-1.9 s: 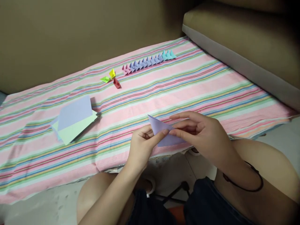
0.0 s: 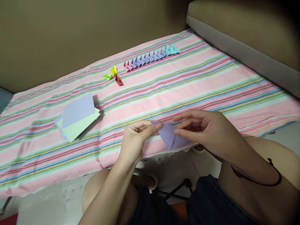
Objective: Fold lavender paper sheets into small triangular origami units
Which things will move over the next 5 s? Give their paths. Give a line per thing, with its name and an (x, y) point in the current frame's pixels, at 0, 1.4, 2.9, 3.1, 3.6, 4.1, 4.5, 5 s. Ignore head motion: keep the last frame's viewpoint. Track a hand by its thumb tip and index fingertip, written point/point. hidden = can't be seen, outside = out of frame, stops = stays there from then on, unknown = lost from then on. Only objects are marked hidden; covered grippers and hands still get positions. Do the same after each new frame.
folded lavender origami paper: (172, 137) (165, 141) (158, 137) (158, 136) (158, 137) (158, 136) (161, 134) (165, 128)
left hand: (162, 125)/(159, 126) (151, 147)/(157, 151) (159, 127)/(156, 133) (156, 123)/(157, 131) (153, 121)/(154, 124) (147, 119)/(151, 118) (127, 113)/(130, 110) (154, 119)/(158, 119)
right hand: (176, 132)/(172, 122) (202, 174)/(172, 162) (161, 131)/(162, 124) (161, 131)/(162, 124) (160, 132)/(162, 125) (160, 132)/(161, 124) (163, 130)/(163, 122) (166, 127)/(166, 119)

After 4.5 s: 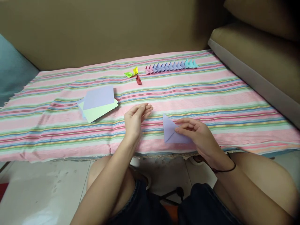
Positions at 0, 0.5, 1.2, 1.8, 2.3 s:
left hand: (147, 107)/(150, 106) (166, 119)/(169, 120) (170, 132)/(170, 120) (167, 124)/(170, 119) (170, 142)/(170, 120)

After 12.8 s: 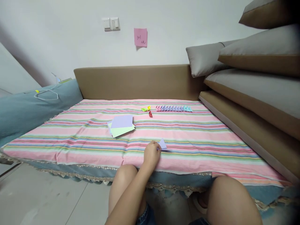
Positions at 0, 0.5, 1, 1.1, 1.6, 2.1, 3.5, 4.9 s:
folded lavender origami paper: (163, 145) (167, 137) (168, 126) (169, 128) (168, 129) (168, 127) (171, 125) (168, 127)
left hand: (158, 150)/(162, 150) (163, 137)/(163, 139) (170, 121)/(167, 120) (171, 123)/(167, 122) (168, 123)/(166, 125) (167, 121)/(164, 123) (173, 128)/(171, 127) (166, 122)/(166, 122)

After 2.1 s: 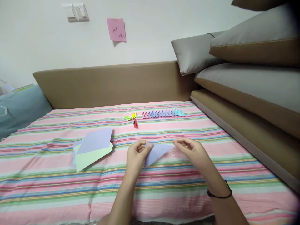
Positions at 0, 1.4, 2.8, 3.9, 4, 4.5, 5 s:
folded lavender origami paper: (156, 152) (160, 147) (155, 151) (158, 153) (158, 152) (158, 156) (162, 156)
left hand: (154, 144)/(151, 145) (163, 153)/(161, 149) (153, 145)/(153, 143) (158, 151)/(158, 144) (159, 151)/(155, 139) (157, 147)/(157, 143) (158, 146)/(157, 148)
right hand: (175, 144)/(173, 144) (171, 143)/(171, 144) (167, 153)/(165, 150) (169, 157)/(167, 151) (169, 155)/(168, 151) (170, 149)/(169, 146) (166, 152)/(162, 145)

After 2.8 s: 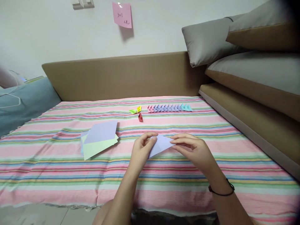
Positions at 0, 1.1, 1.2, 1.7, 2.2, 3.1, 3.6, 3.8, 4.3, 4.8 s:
folded lavender origami paper: (160, 144) (163, 146) (163, 145) (163, 149) (168, 149) (170, 146) (170, 145) (172, 145) (172, 149) (171, 144)
left hand: (158, 138)/(158, 136) (164, 144)/(163, 137) (164, 144)/(160, 132) (163, 140)/(162, 136) (164, 139)/(162, 141) (162, 137)/(159, 140) (171, 142)/(164, 135) (167, 144)/(169, 134) (164, 145)/(170, 138) (159, 140)/(166, 136)
right hand: (173, 146)/(170, 144) (174, 150)/(173, 145) (175, 148)/(174, 144) (176, 142)/(174, 140) (172, 145)/(168, 138) (168, 146)/(165, 139) (173, 143)/(169, 143) (172, 142)/(171, 146) (174, 142)/(171, 142) (178, 143)/(173, 136)

